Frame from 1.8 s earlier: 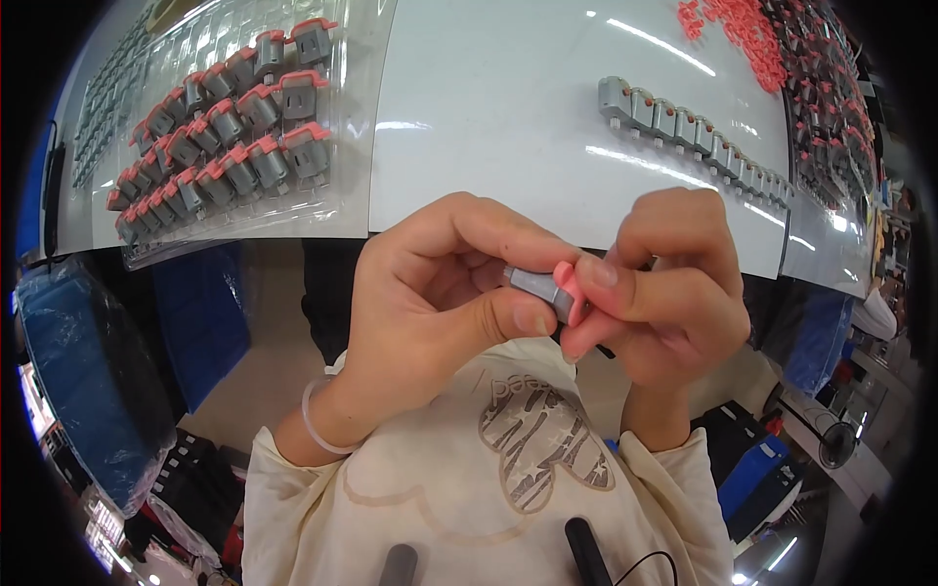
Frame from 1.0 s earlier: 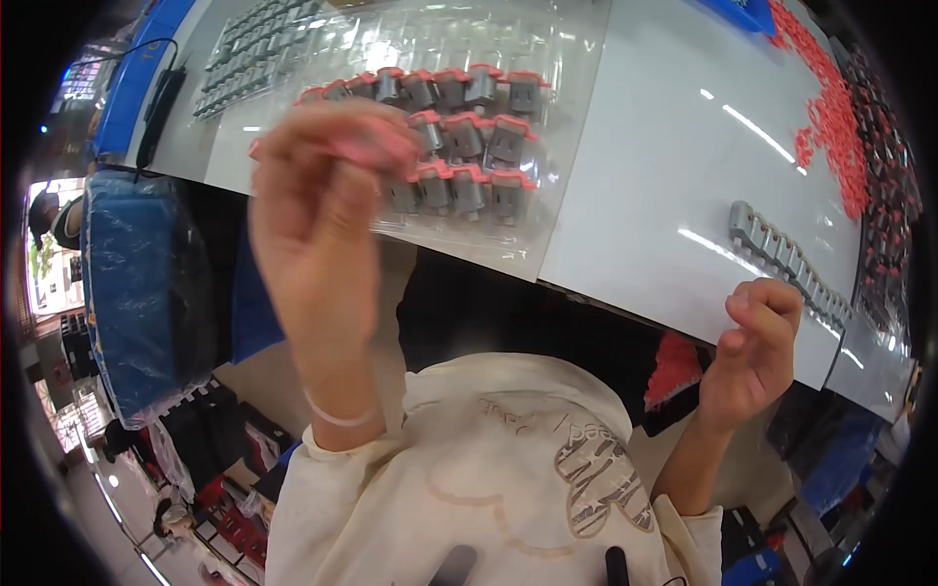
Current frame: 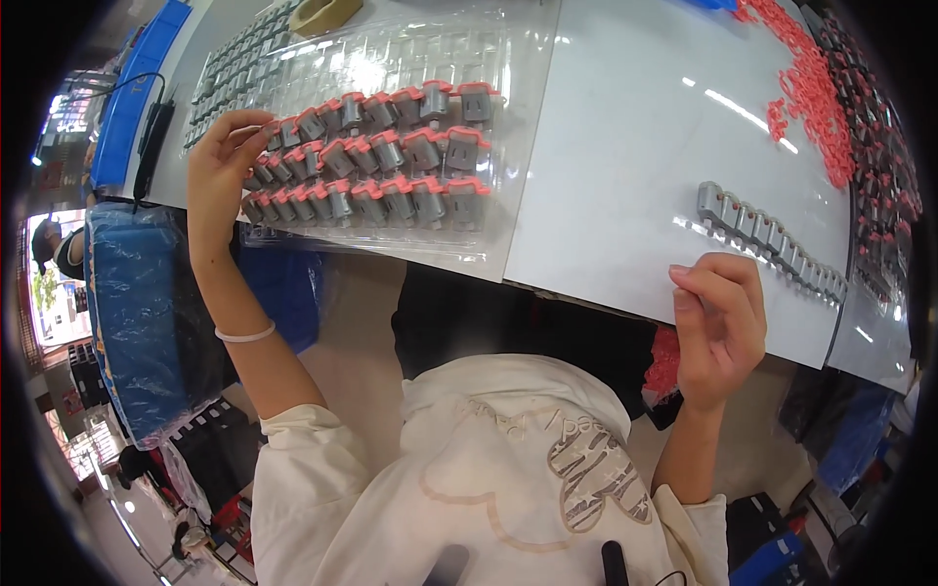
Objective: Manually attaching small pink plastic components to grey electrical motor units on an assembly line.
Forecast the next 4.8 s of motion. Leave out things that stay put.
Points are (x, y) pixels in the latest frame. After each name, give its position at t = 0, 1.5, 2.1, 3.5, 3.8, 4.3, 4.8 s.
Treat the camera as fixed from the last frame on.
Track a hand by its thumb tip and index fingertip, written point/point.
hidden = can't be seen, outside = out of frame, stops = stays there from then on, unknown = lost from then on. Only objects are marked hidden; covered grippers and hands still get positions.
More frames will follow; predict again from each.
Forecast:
small grey motor: (709, 202) (652, 202) (601, 333) (607, 327) (613, 349) (617, 364) (615, 358)
pink plastic ring bracket: hidden hidden hidden (642, 346) (648, 361) (650, 380) (641, 367)
left hand: (262, 132)/(270, 122) (657, 233)/(658, 183) (600, 362)/(613, 294) (611, 352)/(619, 295) (611, 372)/(627, 316) (613, 396)/(636, 345) (621, 391)/(638, 339)
right hand: (679, 286)/(682, 274) (729, 277)/(719, 230) (795, 118)/(796, 105) (643, 363)/(645, 350) (634, 387)/(650, 360) (641, 418)/(663, 372) (647, 387)/(670, 363)

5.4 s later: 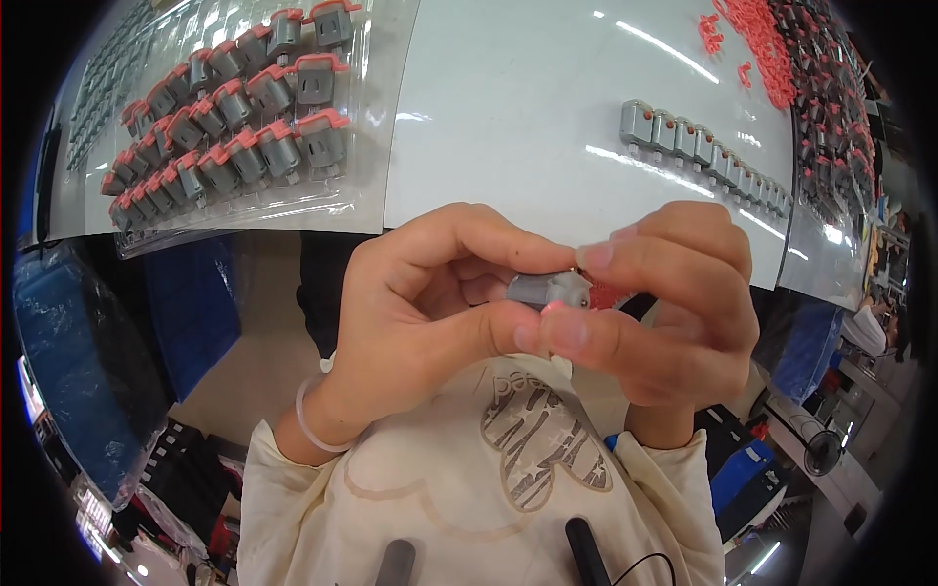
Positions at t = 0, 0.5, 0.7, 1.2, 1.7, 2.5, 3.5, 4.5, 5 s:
small grey motor: (545, 290) (553, 325) (573, 325) (569, 292) (63, 186) (120, 131) stops
pink plastic ring bracket: (555, 309) (584, 333) (600, 333) (596, 305) (74, 161) (114, 120) stops
small grey motor: (636, 122) (636, 122) (636, 122) (636, 122) (636, 122) (636, 122) (536, 107) (588, 300) (590, 304)
pink plastic ring bracket: hidden hidden hidden hidden hidden hidden hidden (629, 279) (635, 335)
small grey motor: (663, 132) (663, 132) (663, 132) (663, 132) (663, 132) (663, 132) (615, 124) (630, 124) (630, 124)
small grey motor: (684, 139) (684, 139) (684, 139) (684, 139) (684, 139) (684, 139) (642, 140) (665, 142) (665, 142)
left hand: (541, 340)/(551, 256) (559, 361)/(572, 291) (577, 357)/(592, 295) (580, 330)/(588, 263) (61, 182)/(80, 122) (62, 168)/(72, 140) (554, 145)/(553, 81) (578, 329)/(586, 260) (583, 336)/(595, 265)
right hand: (550, 335)/(556, 323) (579, 382)/(570, 292) (589, 380)/(587, 300) (587, 380)/(591, 268) (675, 231)/(681, 204) (626, 210)/(628, 189) (648, 207)/(639, 145) (629, 333)/(643, 321) (615, 348)/(662, 350)

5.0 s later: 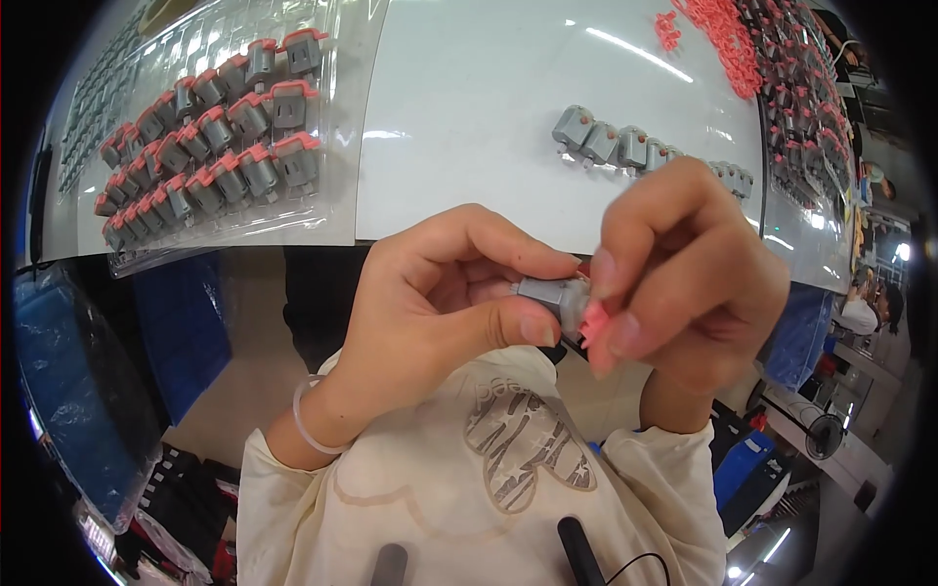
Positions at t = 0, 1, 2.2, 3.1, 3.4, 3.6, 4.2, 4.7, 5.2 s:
small grey motor: (551, 297) (487, 281) (302, 11) stops
pink plastic ring bracket: (594, 322) (511, 287) outside stops
small grey motor: (573, 127) (573, 127) (573, 127) (533, 127) (519, 129) (509, 130) (479, 135) (468, 117) (456, 114)
pink plastic ring bracket: hidden hidden hidden hidden hidden hidden (677, 55) (539, 186) (564, 181)
small grey motor: (601, 142) (601, 142) (601, 142) (576, 136) (548, 138) (529, 143) (510, 142) (499, 140) (497, 139)
left hand: (546, 328)/(553, 260) (504, 331)/(464, 213) (410, 247)/(425, 213) (538, 171)/(568, 119) (504, 169)/(536, 119) (500, 162)/(520, 112) (482, 169)/(488, 112) (465, 137)/(479, 93) (446, 135)/(458, 83)
right hand: (576, 336)/(620, 334) (518, 370)/(536, 281) outside (687, 37)/(675, 18) (681, 38)/(675, 24) (683, 33)/(685, 26) (687, 74)/(680, 66) (567, 194)/(564, 183) (579, 200)/(574, 185)

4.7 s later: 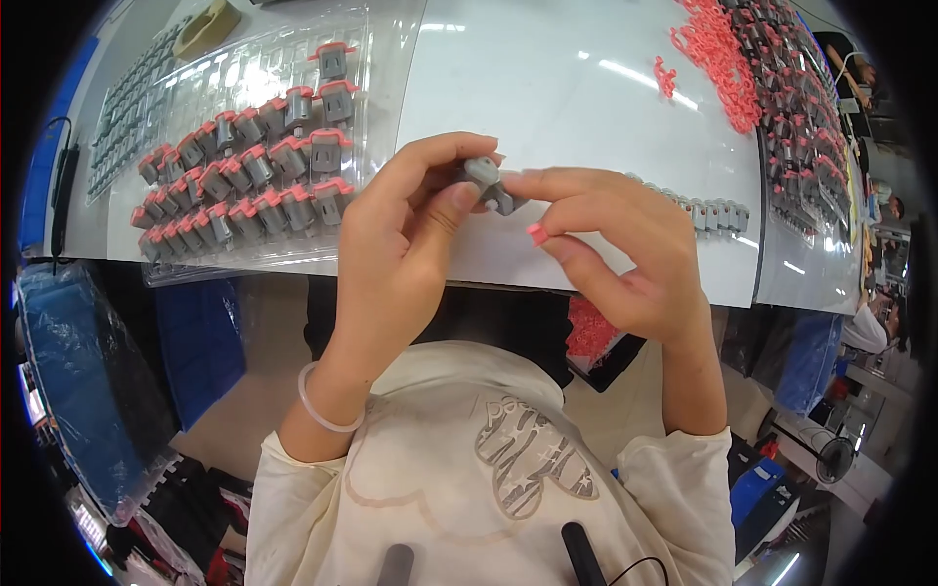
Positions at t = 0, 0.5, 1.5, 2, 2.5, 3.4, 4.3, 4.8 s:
small grey motor: (478, 176) (466, 179) (532, 287) (546, 303) (527, 319) (529, 346) (328, 259) (297, 73)
pink plastic ring bracket: (538, 233) (559, 228) (568, 289) (571, 328) (548, 318) (543, 362) (335, 244) (289, 65)
left hand: (476, 189)/(488, 150) (458, 193)/(469, 147) (529, 293)/(541, 244) (535, 315)/(549, 262) (560, 356)/(460, 304) (537, 377)/(456, 352) (372, 352)/(290, 213) (418, 340)/(429, 308)
right hand: (562, 239)/(559, 230) (574, 244)/(567, 233) (589, 322)/(578, 297) (573, 333)/(591, 284) (558, 350)/(562, 321) (551, 381)/(553, 357) (394, 264)/(355, 204) (317, 57)/(321, 47)

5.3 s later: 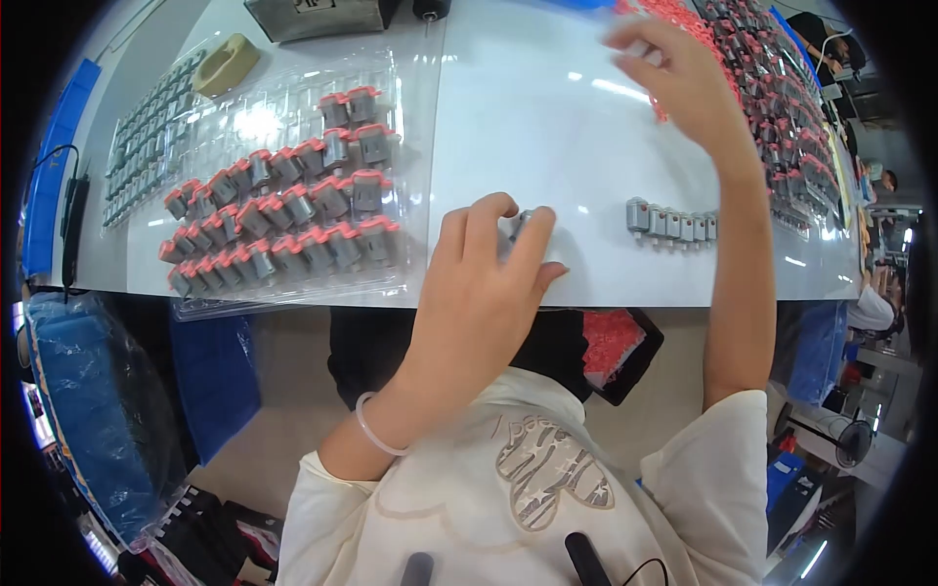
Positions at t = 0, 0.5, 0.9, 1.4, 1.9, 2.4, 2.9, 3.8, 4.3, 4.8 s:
small grey motor: (517, 230) (529, 264) (516, 293) (497, 303) (496, 305) (492, 304) (507, 304) (519, 319) (528, 333) (532, 324)
pink plastic ring bracket: hidden hidden hidden hidden (644, 103) (681, 82) (593, 182) (557, 323) (550, 349) (554, 316)
left hand: (540, 269)/(543, 224) (537, 282)/(527, 236) (524, 317)/(521, 267) (511, 327)/(506, 281) (511, 327)/(506, 281) (509, 327)/(503, 281) (520, 333)/(513, 273) (517, 335)/(518, 286) (533, 355)/(527, 305) (535, 338)/(533, 299)
right hand: (616, 65)/(615, 49) (656, 95)/(665, 94) (665, 87)/(666, 77) (656, 98)/(655, 91) (661, 103)/(662, 91) (686, 88)/(683, 88) (612, 175)/(611, 174) (600, 322)/(587, 298) (558, 342)/(566, 325) (572, 329)/(569, 326)

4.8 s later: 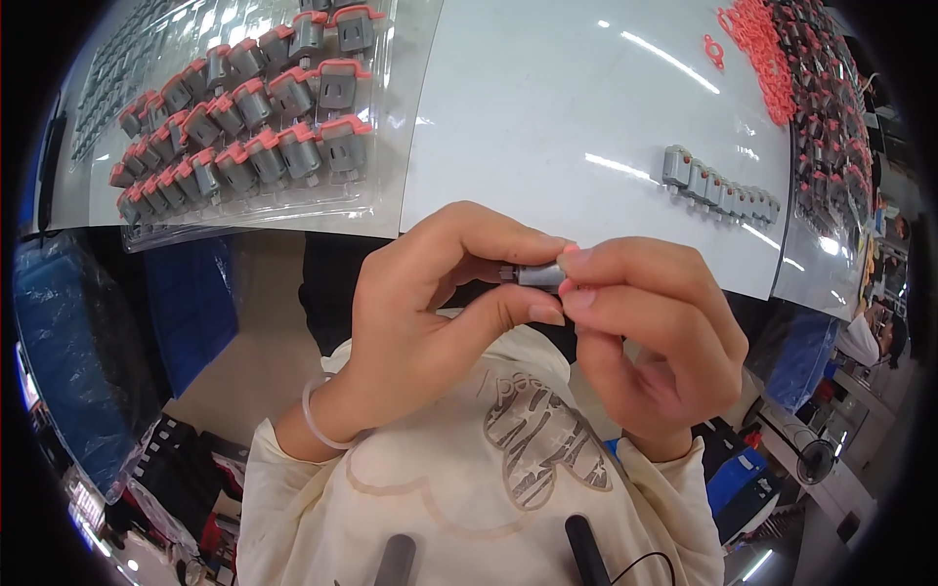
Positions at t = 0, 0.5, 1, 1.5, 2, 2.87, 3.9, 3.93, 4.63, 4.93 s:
small grey motor: (539, 275) (542, 296) (561, 320) (434, 214) (263, 16) (284, 2) stops
pink plastic ring bracket: (569, 268) (570, 295) (588, 321) (451, 199) (250, 12) outside stops
small grey motor: (677, 166) (677, 166) (677, 166) hidden hidden (625, 162) (520, 185) (516, 195) (532, 255) (539, 267)
pink plastic ring bracket: (714, 51) (714, 51) (714, 51) (714, 51) (714, 51) (714, 51) (709, 91) (704, 101) (572, 249) (573, 264)
row of small grey motors: (736, 196) (736, 196) (736, 196) hidden hidden (703, 188) (684, 187) stops
left hand: (538, 293)/(544, 242) (540, 322)/(538, 262) (567, 348)/(559, 288) (419, 270)/(372, 141) (393, 286)/(406, 251) (638, 210)/(661, 150) (552, 219)/(551, 142) (545, 235)/(548, 155) (533, 282)/(540, 216) (543, 290)/(540, 224)
right hand: (589, 290)/(592, 288) (566, 329)/(581, 277) (572, 359)/(586, 311) (462, 245)/(460, 140) (268, 5)/outside (684, 197)/(688, 161) (723, 92)/(717, 69) (725, 105)/(717, 77) (578, 254)/(587, 209) (566, 305)/(588, 248)

